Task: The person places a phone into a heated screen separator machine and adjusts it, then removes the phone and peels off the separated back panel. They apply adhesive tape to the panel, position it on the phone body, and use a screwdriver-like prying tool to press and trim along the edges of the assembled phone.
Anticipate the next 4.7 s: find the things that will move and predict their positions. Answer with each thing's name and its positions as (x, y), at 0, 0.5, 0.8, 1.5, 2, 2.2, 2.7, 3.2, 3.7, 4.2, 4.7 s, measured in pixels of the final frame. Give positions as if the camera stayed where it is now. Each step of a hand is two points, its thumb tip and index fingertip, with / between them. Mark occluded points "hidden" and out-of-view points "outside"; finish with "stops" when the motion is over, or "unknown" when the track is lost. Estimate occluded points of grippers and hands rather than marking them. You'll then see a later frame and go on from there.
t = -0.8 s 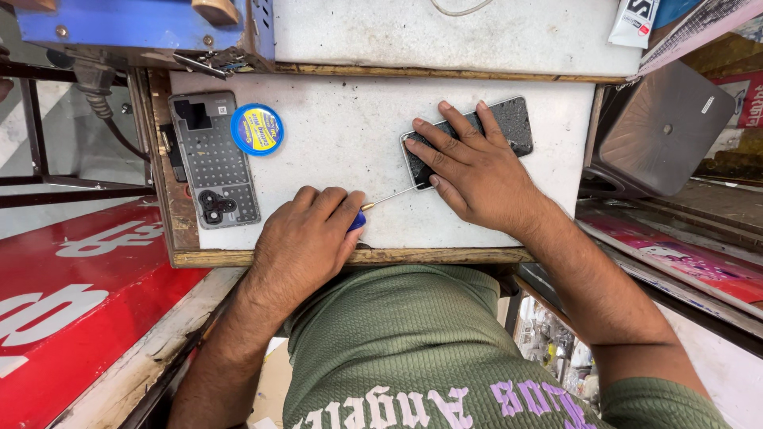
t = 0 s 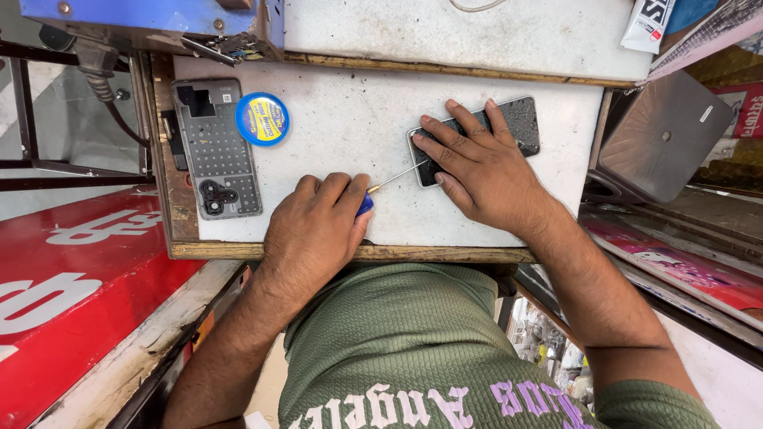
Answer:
blue-handled screwdriver: (370, 195) (365, 184) (366, 181) (370, 174) (371, 173) (372, 174) (360, 184) (370, 192) (396, 229) (410, 247) (418, 283)
left hand: (369, 219)/(359, 179) (367, 209)/(354, 169) (367, 207)/(356, 166) (374, 199)/(360, 161) (376, 195)/(361, 157) (374, 201)/(361, 160) (359, 211)/(348, 168) (370, 221)/(362, 177) (395, 261)/(397, 213) (404, 282)/(409, 238) (412, 315)/(418, 269)
right hand: (438, 177)/(417, 140) (437, 178)/(416, 139) (437, 178)/(419, 154) (436, 178)/(421, 157) (437, 179)/(422, 159) (439, 181)/(422, 157) (445, 180)/(426, 157) (537, 93)/(539, 88) (550, 93)/(535, 84) (460, 250)/(457, 227) (496, 281)/(501, 250)

